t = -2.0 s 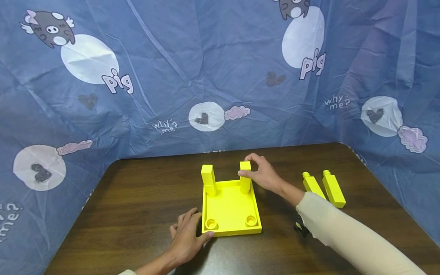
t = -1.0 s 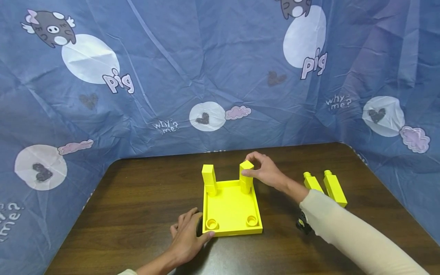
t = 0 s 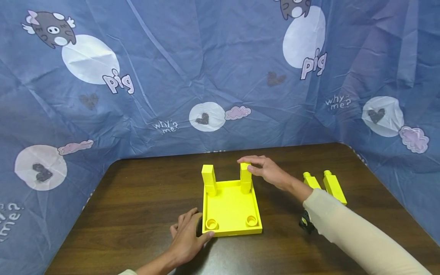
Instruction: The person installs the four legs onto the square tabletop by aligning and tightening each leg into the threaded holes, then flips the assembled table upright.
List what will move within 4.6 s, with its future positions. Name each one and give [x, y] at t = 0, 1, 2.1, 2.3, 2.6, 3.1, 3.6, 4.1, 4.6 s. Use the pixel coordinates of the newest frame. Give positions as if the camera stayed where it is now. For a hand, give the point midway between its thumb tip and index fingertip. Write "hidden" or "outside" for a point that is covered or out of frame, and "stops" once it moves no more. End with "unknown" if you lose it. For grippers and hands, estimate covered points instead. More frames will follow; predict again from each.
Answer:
right hand: [239, 163] [239, 164] [262, 168] [266, 171] [271, 175] [282, 182] [295, 188] [308, 189] [314, 192]

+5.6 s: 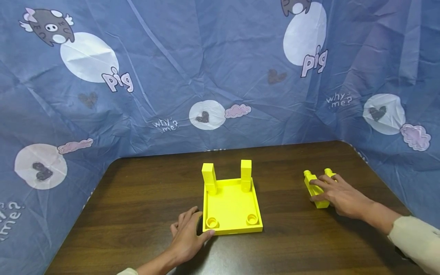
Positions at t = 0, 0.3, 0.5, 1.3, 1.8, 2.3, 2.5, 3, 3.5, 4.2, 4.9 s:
yellow square table leg: [316, 189] [316, 189] [316, 189] [309, 186] [300, 185] [296, 182] [295, 183] [289, 188] [282, 192] [272, 194] [257, 203]
right hand: [314, 195] [313, 196] [313, 196] [301, 187] [292, 182] [289, 178] [289, 178] [283, 180] [277, 181] [268, 182] [255, 188]

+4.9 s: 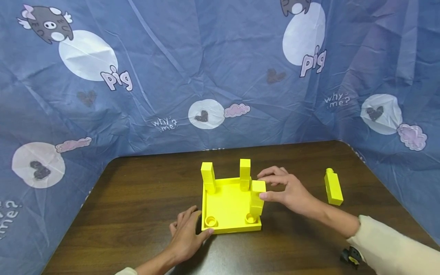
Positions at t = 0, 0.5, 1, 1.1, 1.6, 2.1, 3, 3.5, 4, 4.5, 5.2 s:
yellow square table leg: [257, 200] [253, 204] [253, 206] [252, 207] [252, 206] [251, 204] [249, 203] [251, 204] stops
right hand: [254, 187] [250, 193] [249, 197] [249, 199] [248, 198] [243, 189] [244, 186] [247, 191] [244, 184] [248, 192] [245, 191]

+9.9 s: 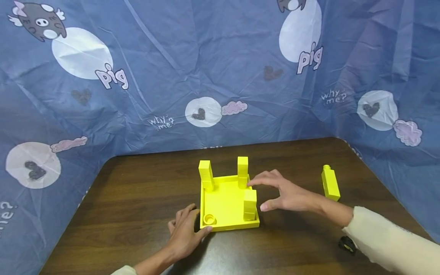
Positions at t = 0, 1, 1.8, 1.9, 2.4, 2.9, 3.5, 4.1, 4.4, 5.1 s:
yellow square table leg: [330, 183] [330, 183] [330, 183] [330, 183] [330, 183] [330, 183] [328, 183] [326, 184] [322, 185] [307, 174]
right hand: [249, 193] [278, 197] [302, 194] [309, 193] [324, 185] [325, 187] [324, 189] [321, 188] [315, 183] [300, 172]

